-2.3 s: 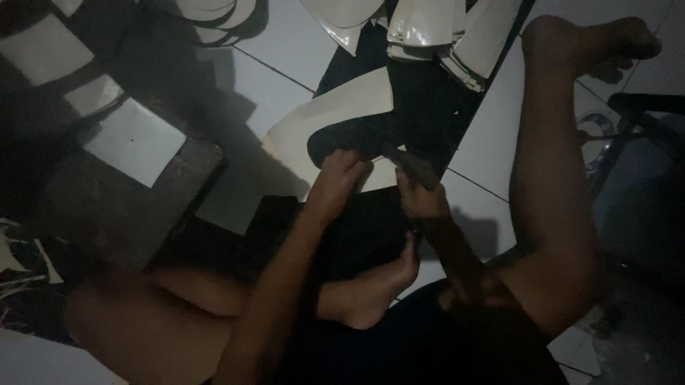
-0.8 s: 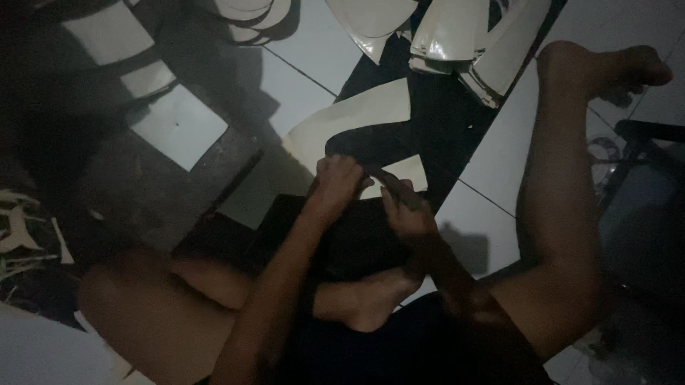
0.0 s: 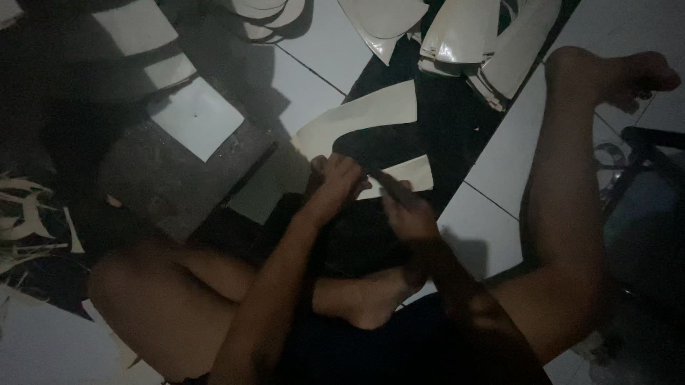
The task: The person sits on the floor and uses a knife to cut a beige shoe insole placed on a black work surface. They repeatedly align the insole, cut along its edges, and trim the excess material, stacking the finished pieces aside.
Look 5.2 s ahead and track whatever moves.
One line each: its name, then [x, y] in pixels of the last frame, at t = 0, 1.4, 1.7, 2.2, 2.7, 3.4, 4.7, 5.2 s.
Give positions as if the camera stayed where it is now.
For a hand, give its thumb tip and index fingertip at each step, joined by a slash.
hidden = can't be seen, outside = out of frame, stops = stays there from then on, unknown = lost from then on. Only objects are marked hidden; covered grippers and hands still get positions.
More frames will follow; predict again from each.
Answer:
beige U-shaped shoe piece: [317, 142] [334, 171] [337, 160] [335, 162] [341, 147] [367, 202] [385, 210] [386, 214]
small dark hammer: [394, 188] [419, 189] [422, 187] [411, 194] [413, 188] [408, 190] [418, 191] [416, 200]
left hand: [367, 188]/[361, 178] [390, 190]/[386, 179] [379, 193]/[383, 185] [377, 192]/[379, 180] [369, 194]/[376, 186] [366, 192]/[372, 186] [379, 200]/[383, 195] [379, 198]/[383, 191]
right hand: [387, 192]/[386, 184] [408, 193]/[411, 185] [408, 194]/[412, 189] [399, 196]/[404, 187] [399, 194]/[402, 181] [395, 195]/[397, 184] [407, 201]/[410, 186] [404, 206]/[405, 195]

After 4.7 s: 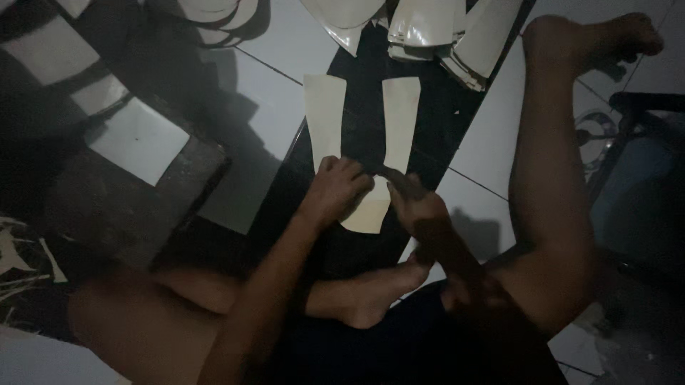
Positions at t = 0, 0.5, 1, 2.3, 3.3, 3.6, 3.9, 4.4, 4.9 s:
beige U-shaped shoe piece: [370, 203] [372, 207] [371, 206] [378, 199] [410, 162] [413, 166] [416, 163] [411, 170] [411, 170]
small dark hammer: [402, 182] [400, 191] [398, 190] [414, 183] [418, 181] [410, 191] [416, 188] [406, 193] [401, 194]
left hand: [364, 193]/[367, 188] [364, 192]/[367, 184] [359, 194]/[365, 188] [365, 194]/[359, 184] [375, 191]/[383, 183] [373, 191]/[374, 178] [374, 191]/[377, 185] [368, 191]/[369, 179] [369, 187]/[370, 180]
right hand: [392, 193]/[394, 177] [389, 198]/[389, 187] [388, 195]/[388, 174] [554, 31]/[643, 29] [471, 105]/[497, 86] [404, 201]/[404, 185] [405, 194]/[405, 182] [393, 199]/[398, 187] [389, 199]/[392, 186]

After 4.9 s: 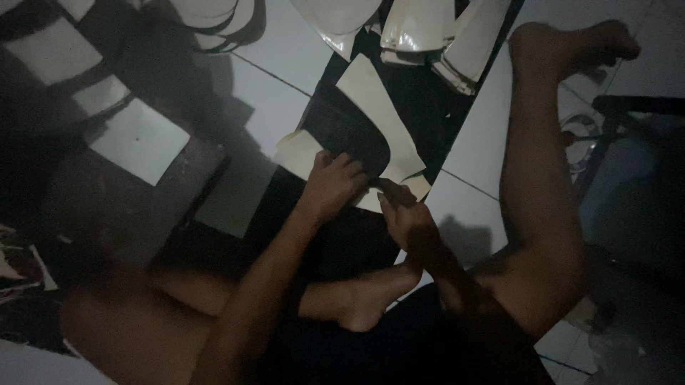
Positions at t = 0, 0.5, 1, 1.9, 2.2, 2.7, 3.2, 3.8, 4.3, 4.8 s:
beige U-shaped shoe piece: [405, 169] [401, 156] [409, 152] [403, 155] [403, 154] [402, 153] [399, 157] [401, 157] stops
small dark hammer: [395, 192] [410, 184] [405, 182] [399, 185] [395, 185] [401, 185] [390, 189] [381, 190] stops
left hand: [363, 187]/[364, 179] [360, 184]/[354, 175] [358, 189]/[367, 180] [356, 188]/[364, 183] [355, 186]/[361, 181] [344, 187]/[354, 182] [346, 186]/[350, 178] [340, 186]/[344, 184] [333, 172]/[333, 173] [329, 176]/[329, 175]
right hand: [383, 198]/[386, 185] [396, 189]/[398, 177] [392, 185]/[392, 167] [389, 191]/[389, 179] [388, 190]/[393, 179] [385, 184]/[381, 173] [375, 193]/[378, 183] [374, 190]/[374, 180] [367, 195]/[365, 181] [365, 192]/[365, 183]

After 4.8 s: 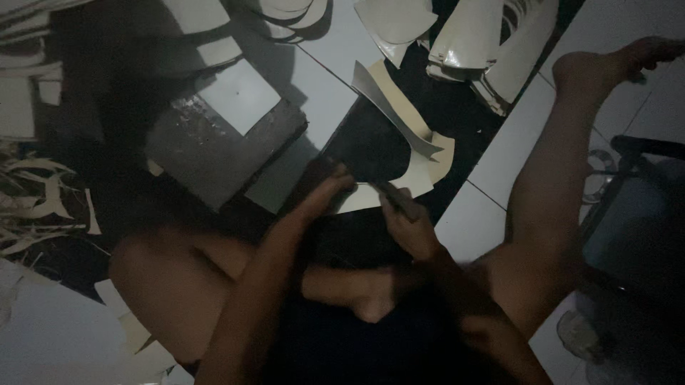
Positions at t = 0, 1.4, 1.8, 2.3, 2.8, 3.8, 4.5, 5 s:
beige U-shaped shoe piece: [423, 171] [411, 169] [405, 168] [401, 168] [402, 164] [420, 168] [421, 240] [430, 310]
small dark hammer: [397, 199] [364, 192] [347, 196] [342, 196] [334, 195] [470, 181] [495, 183] [495, 183]
left hand: [350, 184]/[349, 183] [323, 183]/[321, 181] [321, 183]/[317, 183] [314, 189]/[310, 189] [316, 189]/[304, 196] [376, 204]/[385, 186] [344, 248]/[343, 212] [381, 298]/[394, 278]
right hand: [385, 201]/[385, 192] [355, 200]/[358, 196] [343, 202]/[347, 196] [337, 201]/[345, 197] [330, 202]/[330, 191] [458, 190]/[467, 191] [446, 244]/[427, 243] [439, 293]/[428, 277]

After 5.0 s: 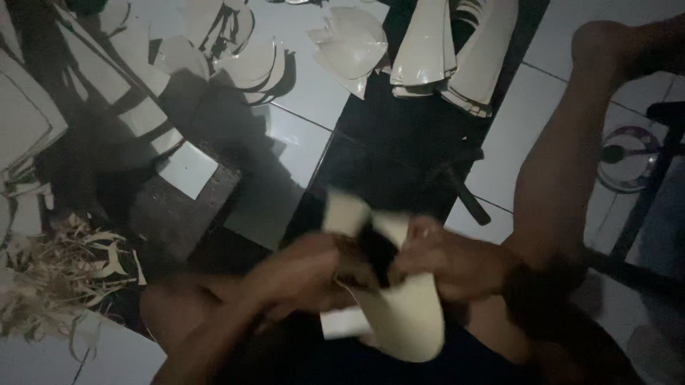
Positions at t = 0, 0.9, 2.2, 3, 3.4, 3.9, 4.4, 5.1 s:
beige U-shaped shoe piece: [394, 305] [338, 176] [371, 175] [339, 186] [353, 184] [348, 165] [357, 174] [365, 171]
small dark hammer: [463, 190] [463, 190] [463, 190] [463, 190] [463, 190] [459, 162] [487, 203] [487, 203]
left hand: [349, 298]/[364, 278] [329, 195]/[328, 212] [354, 201]/[366, 177] [268, 224]/[258, 218] [314, 185]/[315, 164] [327, 192]/[330, 178] [349, 182]/[353, 182] [362, 188]/[363, 178]
right hand: [406, 288]/[392, 273] [371, 193]/[381, 182] [450, 188]/[467, 189] [435, 198]/[447, 153] [417, 182]/[411, 155] [411, 196]/[419, 167] [426, 217]/[425, 180] [401, 194]/[409, 176]

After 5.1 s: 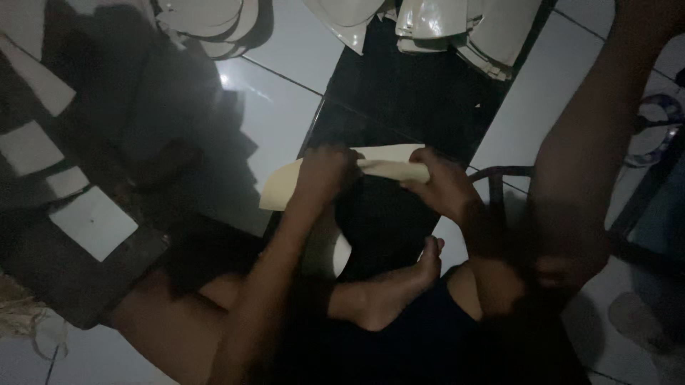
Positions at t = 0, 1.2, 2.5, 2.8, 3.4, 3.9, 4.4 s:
beige U-shaped shoe piece: [364, 164] [373, 155] [367, 148] [358, 150] [337, 152] [320, 159] [364, 154]
left hand: [357, 174]/[358, 161] [373, 162]/[368, 152] [369, 160]/[358, 152] [348, 154]/[338, 156] [330, 162]/[319, 156] [323, 172]/[300, 162] [350, 156]/[346, 134]
right hand: [403, 183]/[412, 161] [411, 167]/[416, 161] [388, 164]/[382, 159] [388, 166]/[383, 159] [378, 164]/[371, 159] [347, 162]/[345, 142] [405, 180]/[421, 177]

